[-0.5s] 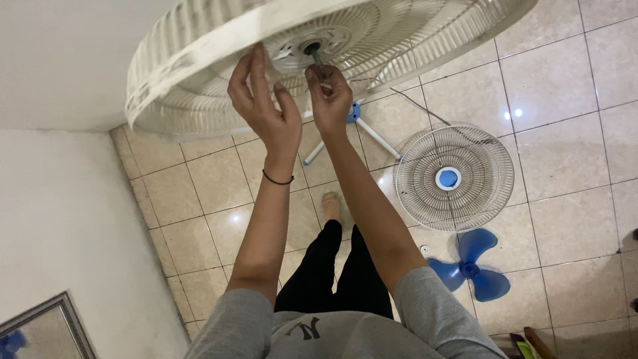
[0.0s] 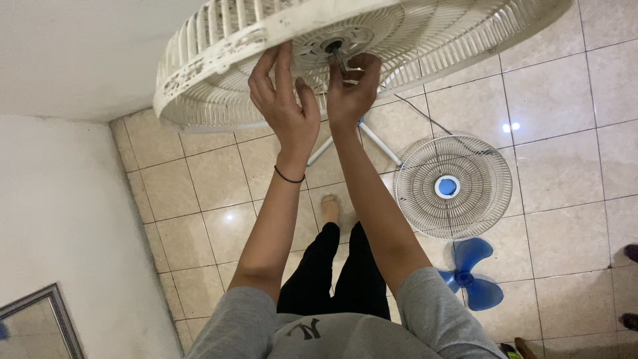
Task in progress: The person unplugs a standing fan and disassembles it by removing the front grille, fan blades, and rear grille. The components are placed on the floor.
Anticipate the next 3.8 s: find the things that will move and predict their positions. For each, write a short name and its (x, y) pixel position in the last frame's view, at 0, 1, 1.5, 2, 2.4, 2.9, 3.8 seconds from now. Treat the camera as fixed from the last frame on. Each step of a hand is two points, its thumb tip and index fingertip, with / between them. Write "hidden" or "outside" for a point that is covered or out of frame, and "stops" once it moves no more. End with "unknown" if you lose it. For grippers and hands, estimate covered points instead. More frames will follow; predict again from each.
white plastic grille lock nut: (333, 45) (325, 44) (317, 45) (314, 47) (311, 47) (305, 49) (304, 53)
left hand: (300, 86)/(286, 43) (294, 82)/(270, 43) (296, 61)/(306, 70) (296, 53)/(320, 60) (301, 51)/(315, 55) (296, 53)/(307, 56) (296, 57)/(307, 59)
right hand: (332, 63)/(351, 57) (336, 55)/(341, 36) (325, 65)/(333, 42) (322, 66)/(331, 47) (322, 67)/(327, 48) (317, 74)/(321, 47) (334, 40)/(338, 54)

